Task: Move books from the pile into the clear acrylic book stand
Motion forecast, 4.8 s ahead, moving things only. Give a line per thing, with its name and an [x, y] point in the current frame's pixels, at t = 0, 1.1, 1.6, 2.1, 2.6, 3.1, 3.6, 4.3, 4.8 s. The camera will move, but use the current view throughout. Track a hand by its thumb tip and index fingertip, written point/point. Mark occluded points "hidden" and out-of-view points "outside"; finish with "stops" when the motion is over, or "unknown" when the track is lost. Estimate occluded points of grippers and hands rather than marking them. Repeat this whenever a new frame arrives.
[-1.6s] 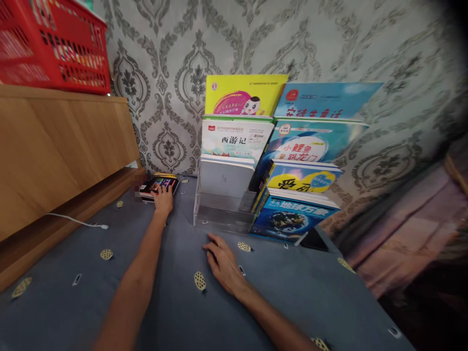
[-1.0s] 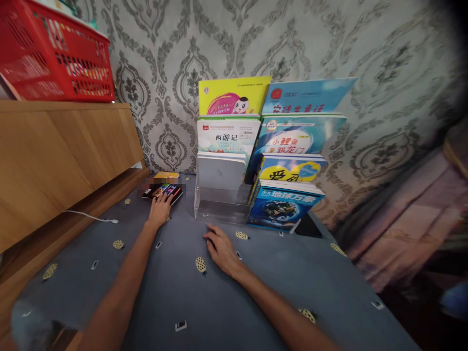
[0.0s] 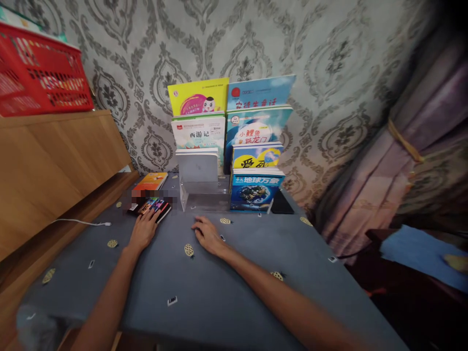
red book with a mask on its cover and a black back: [150, 209] [228, 261] [242, 266] [241, 264] [261, 271] [263, 268] [261, 268] [263, 274] [265, 289]
left hand: [155, 222]/[160, 211] [264, 290]/[256, 268] [273, 304]/[269, 286] [274, 310]/[269, 286] [265, 302]/[259, 282] [262, 300]/[262, 285] [260, 299]/[260, 282] [264, 308]/[261, 288] outside/[265, 307]
right hand: [196, 231]/[190, 229] [263, 229]/[250, 225] [238, 264]/[225, 257] [253, 254]/[244, 242] [296, 321]/[286, 300] [225, 252]/[222, 238] [262, 248]/[255, 233] outside/[281, 313] outside/[281, 340]

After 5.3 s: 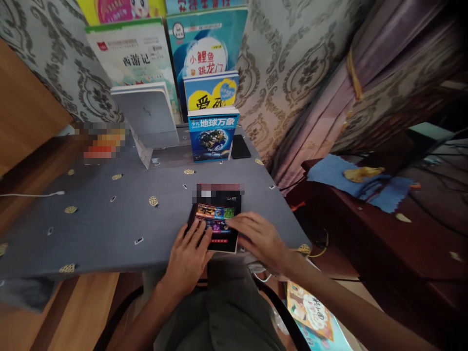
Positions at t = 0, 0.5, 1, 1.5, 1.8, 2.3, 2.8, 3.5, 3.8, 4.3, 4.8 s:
red book with a mask on its cover and a black back: [216, 215] [206, 208] [203, 176] [217, 198] [218, 199] [214, 200] [215, 203] [218, 201] [214, 200] [215, 201] [213, 204]
left hand: [210, 246]/[212, 229] [179, 230]/[191, 221] [189, 142]/[182, 155] [226, 159]/[223, 165] [210, 179]/[214, 179] [202, 183]/[205, 170] [202, 184]/[203, 168] [216, 198]/[229, 194] [217, 231]/[237, 228] [224, 224]/[216, 215] [240, 213]/[233, 205]
right hand: [235, 232]/[221, 223] [230, 188]/[220, 185] [225, 204]/[225, 214] [225, 221]/[221, 226] [229, 224]/[228, 232] [219, 249]/[233, 269] [213, 186]/[204, 180] [236, 185]/[223, 178] [235, 185]/[224, 179] [240, 178]/[232, 175] [251, 181]/[241, 179]

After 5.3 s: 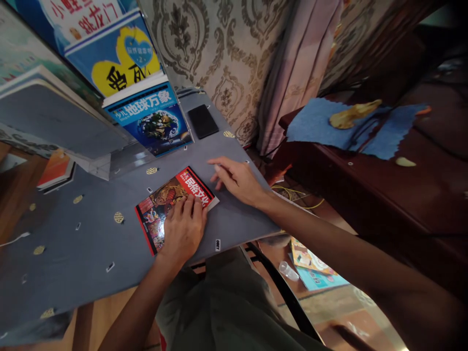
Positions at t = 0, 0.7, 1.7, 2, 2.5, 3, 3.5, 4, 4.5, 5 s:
red book with a mask on its cover and a black back: [175, 207] [173, 207] [165, 198] [165, 198] [162, 199] [161, 201] [163, 200] [163, 201] [171, 199] [172, 199]
left hand: [205, 207]/[200, 200] [208, 213]/[200, 199] [185, 237]/[177, 220] [185, 229]/[182, 215] [180, 227]/[182, 215] [160, 232]/[167, 220] [147, 238]/[157, 224] [154, 214]/[160, 206] [151, 186]/[156, 179] [151, 187]/[156, 179]
right hand: [215, 168]/[204, 165] [204, 189]/[206, 196] [186, 180]/[174, 182] [195, 188]/[178, 188] [191, 200]/[178, 198] [190, 223]/[188, 227] [168, 258]/[157, 258] [169, 210]/[160, 210] [167, 177]/[167, 166] [172, 178]/[170, 166]

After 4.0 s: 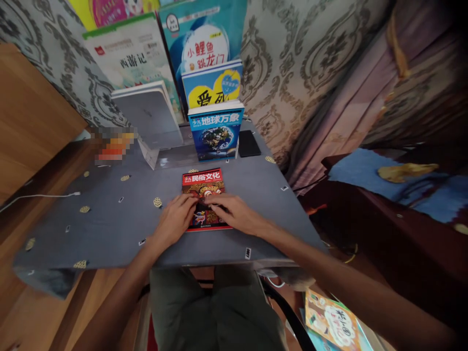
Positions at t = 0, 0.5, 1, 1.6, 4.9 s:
left hand: [194, 207]/[200, 202] [193, 183]/[197, 178] [193, 184]/[197, 179] [193, 184]/[196, 179] [186, 169]/[195, 176]
right hand: [211, 207]/[201, 204] [209, 180]/[209, 171] [213, 182]/[213, 171] [219, 204]/[218, 189] [214, 182]/[220, 168]

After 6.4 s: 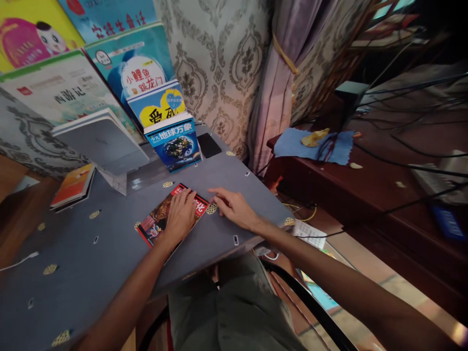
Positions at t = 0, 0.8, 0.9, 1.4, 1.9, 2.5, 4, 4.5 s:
red book with a mask on its cover and a black back: [173, 218] [172, 220] [170, 220] [169, 219] [173, 220] [183, 208] [179, 210] [179, 210]
left hand: [195, 202]/[197, 193] [198, 210]/[204, 200] [201, 217]/[208, 205] [205, 221]/[209, 208] [164, 247]/[174, 230] [203, 227]/[201, 209] [194, 253]/[203, 241] [194, 253]/[200, 241]
right hand: [214, 198]/[204, 192] [211, 203]/[205, 200] [210, 203]/[204, 201] [211, 203]/[205, 203] [206, 217]/[203, 217] [202, 188]/[200, 188] [211, 250]/[208, 255] [201, 241]/[195, 244]

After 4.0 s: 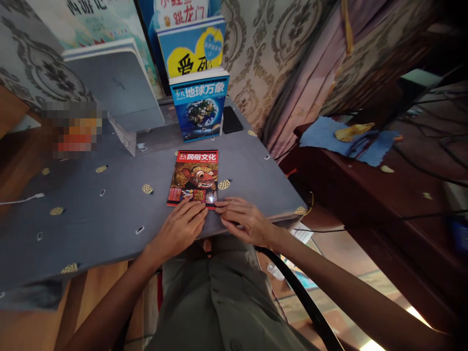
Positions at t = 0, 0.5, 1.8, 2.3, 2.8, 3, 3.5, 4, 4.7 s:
red book with a mask on its cover and a black back: [195, 177] [194, 178] [201, 181] [191, 167] [172, 165] [168, 165] [145, 136] [65, 62] [96, 78]
left hand: [203, 221]/[213, 212] [204, 221]/[211, 211] [184, 154]/[183, 157] [158, 141]/[167, 138] [136, 157]/[148, 155] [135, 158]/[146, 161] [110, 139]/[116, 138] [18, 77]/[28, 71] unknown
right hand: [222, 221]/[217, 225] [213, 211]/[206, 212] [205, 178]/[203, 167] [203, 150]/[198, 149] [194, 159]/[187, 153] [191, 152]/[186, 149] [165, 129]/[166, 134] [119, 63]/[100, 40] [130, 75]/[120, 63]

